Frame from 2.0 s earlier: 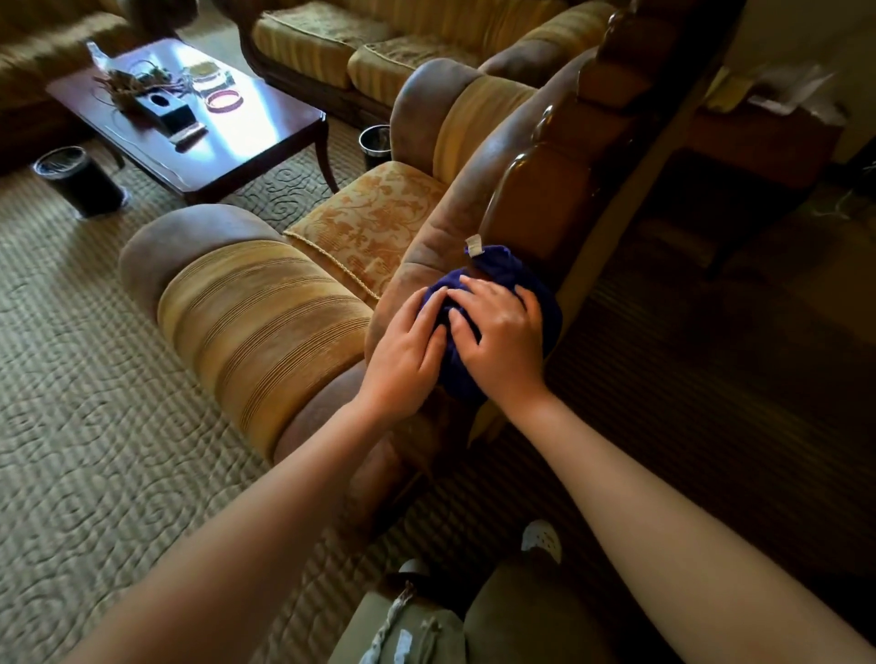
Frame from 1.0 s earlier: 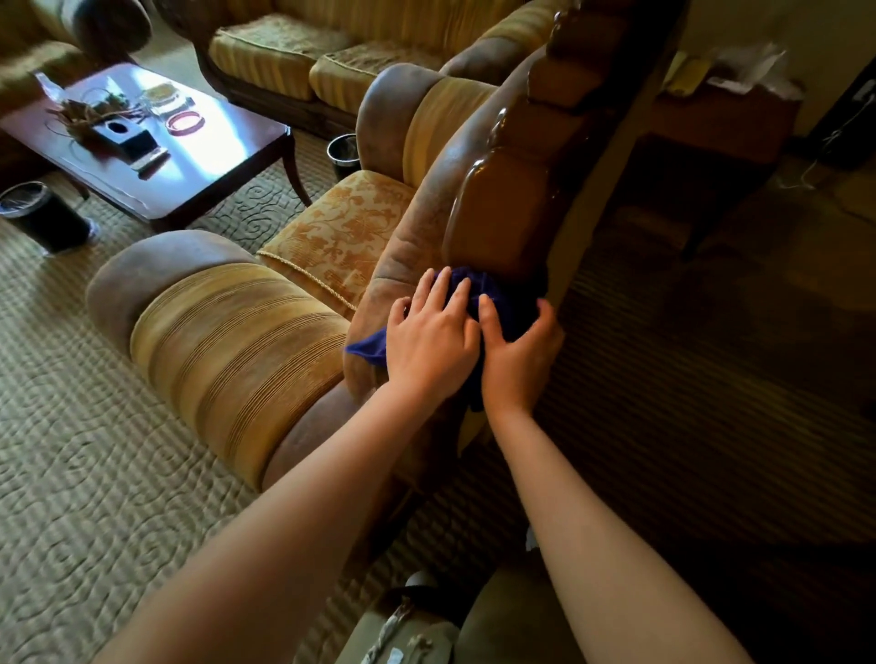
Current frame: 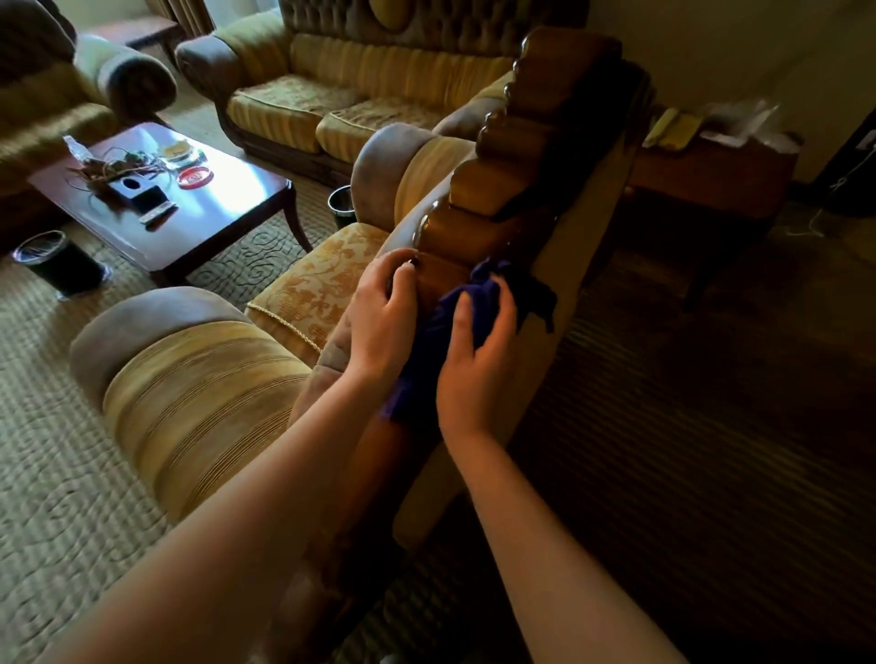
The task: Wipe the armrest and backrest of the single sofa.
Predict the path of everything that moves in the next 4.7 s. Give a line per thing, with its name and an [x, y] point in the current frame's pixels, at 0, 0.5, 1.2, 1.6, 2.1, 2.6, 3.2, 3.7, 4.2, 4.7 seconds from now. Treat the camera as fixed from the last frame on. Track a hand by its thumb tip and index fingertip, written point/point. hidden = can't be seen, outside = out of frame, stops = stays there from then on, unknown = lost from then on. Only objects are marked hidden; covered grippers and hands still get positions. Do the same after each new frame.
blue cleaning cloth: [458, 326] [517, 250] [495, 201] [458, 303] [351, 484] [369, 448] [370, 471] [329, 539] [339, 576] [332, 583]
left hand: [410, 265]/[423, 254] [434, 209]/[434, 199] [427, 212]/[433, 204] [411, 225]/[433, 214] [340, 412]/[369, 379] [326, 428]/[345, 382] [330, 444]/[354, 396] [315, 452]/[350, 399] [302, 558]/[298, 490] [301, 547]/[327, 528]
right hand: [465, 302]/[494, 274] [545, 222]/[548, 207] [528, 161]/[534, 141] [465, 300]/[483, 269] [323, 515]/[360, 466] [380, 447]/[418, 416] [354, 497]/[403, 465] [349, 549]/[379, 522] [382, 582]/[398, 563] [374, 587]/[398, 569]

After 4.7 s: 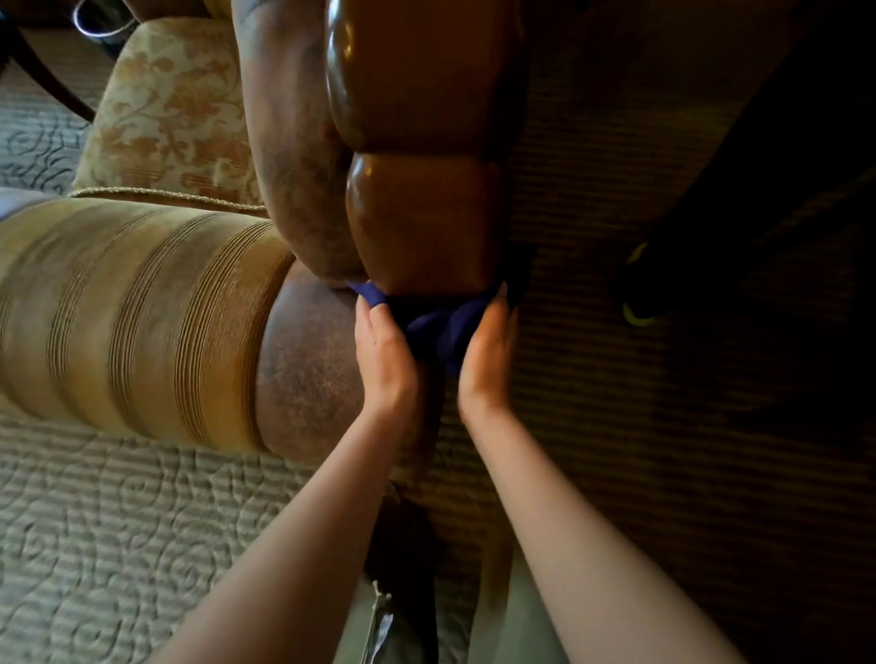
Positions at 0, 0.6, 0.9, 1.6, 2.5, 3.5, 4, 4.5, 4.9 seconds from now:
blue cleaning cloth: [435, 326] [440, 349] [446, 344] [448, 321] [411, 323] [374, 292] [326, 187] [335, 152] [315, 36]
left hand: [379, 302]/[389, 285] [381, 328]/[417, 340] [406, 340]/[417, 333] [407, 310]/[370, 265] [369, 290]/[390, 283] [354, 272]/[374, 270] unknown
right hand: [492, 291]/[499, 275] [476, 334]/[495, 327] [492, 287]/[475, 285] [437, 326]/[455, 314] [386, 348]/[385, 333] [362, 310]/[348, 314] [294, 214]/[306, 228] [257, 28]/[311, 96] outside

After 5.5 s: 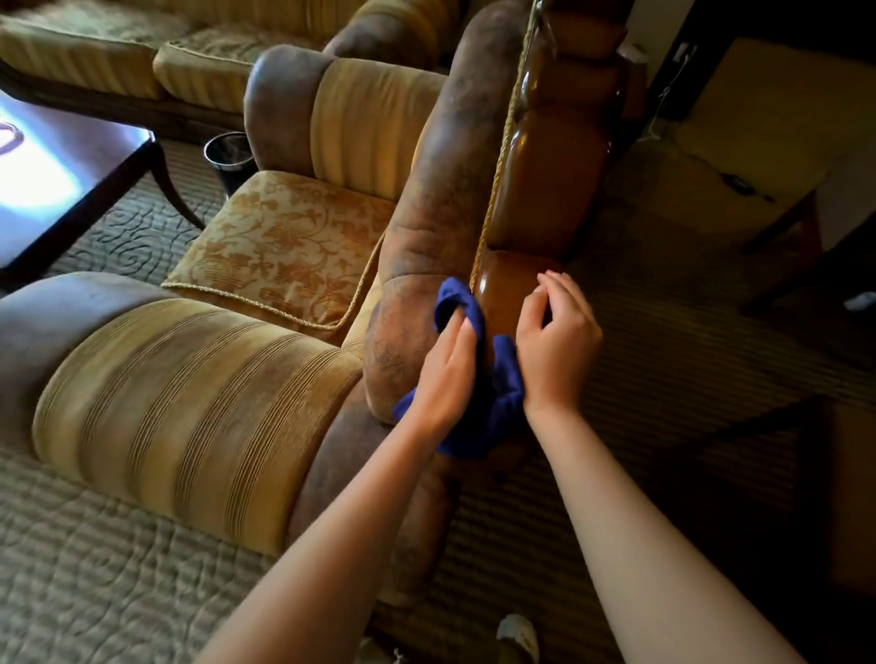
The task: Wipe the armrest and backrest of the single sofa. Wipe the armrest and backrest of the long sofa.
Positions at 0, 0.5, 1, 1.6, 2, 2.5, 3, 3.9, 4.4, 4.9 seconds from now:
blue cleaning cloth: [476, 376] [464, 372] [431, 392] [415, 457] [507, 502] [532, 399] [234, 452] outside outside outside
left hand: [468, 323]/[477, 305] [452, 322]/[472, 332] [437, 432]/[440, 422] [417, 467]/[437, 478] [482, 475]/[488, 474] [525, 422]/[543, 419] [171, 412]/[244, 416] outside outside outside
right hand: [540, 292]/[535, 278] [517, 298]/[512, 282] [473, 475]/[469, 485] [446, 513]/[452, 486] [522, 483]/[524, 459] [543, 383]/[549, 351] [223, 400]/[202, 374] outside outside outside

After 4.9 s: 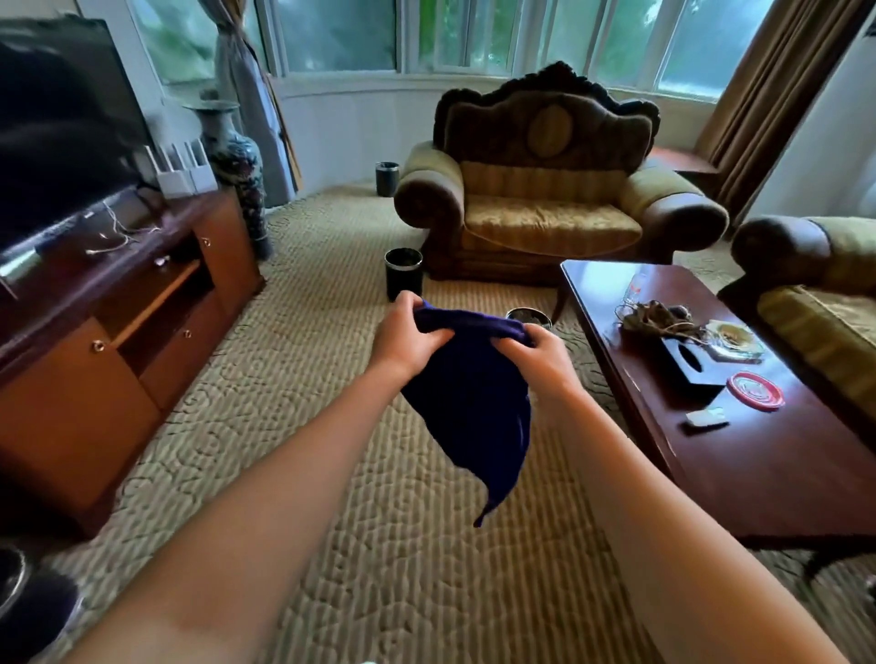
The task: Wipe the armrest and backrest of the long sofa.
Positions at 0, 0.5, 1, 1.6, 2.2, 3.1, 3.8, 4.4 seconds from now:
blue cleaning cloth: [472, 390] [377, 268] [364, 194] [326, 176] [328, 135] [349, 113] [347, 106] [383, 93]
left hand: [450, 326]/[426, 305] [365, 233]/[364, 244] [359, 183]/[362, 181] [332, 152]/[336, 156] [331, 110]/[333, 113] [336, 92]/[336, 93] [340, 92]/[342, 88] [363, 80]/[364, 80]
right hand: [493, 339]/[493, 339] [390, 219]/[381, 217] [355, 163]/[350, 163] [335, 149]/[340, 147] [339, 142]/[337, 146] [368, 103]/[367, 105] [360, 111]/[360, 110] [386, 85]/[383, 88]

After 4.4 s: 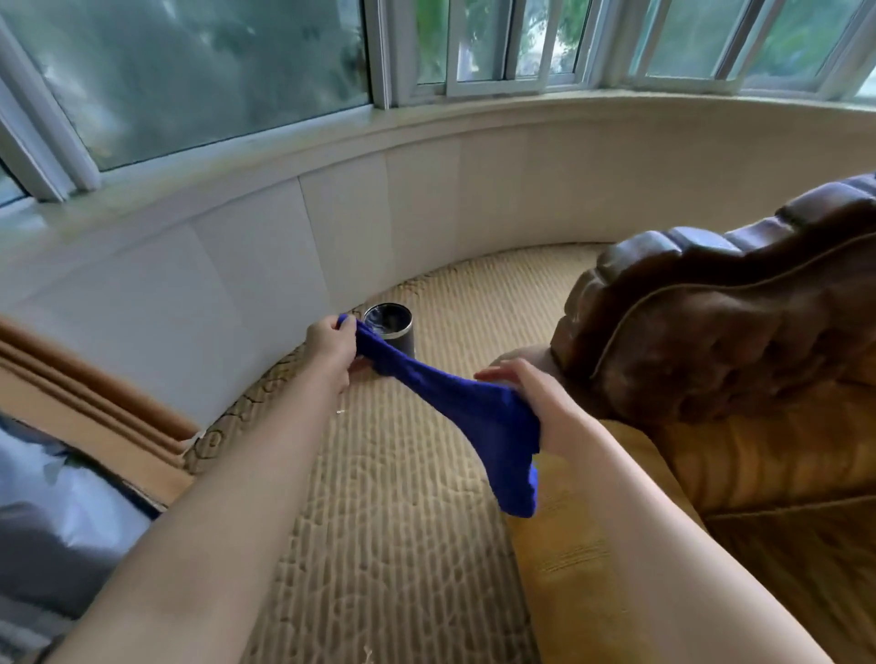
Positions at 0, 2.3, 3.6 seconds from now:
blue cleaning cloth: [472, 408] hidden [647, 285]
left hand: [351, 321]/[360, 326] [674, 214]/[672, 221] [671, 230]/[673, 233]

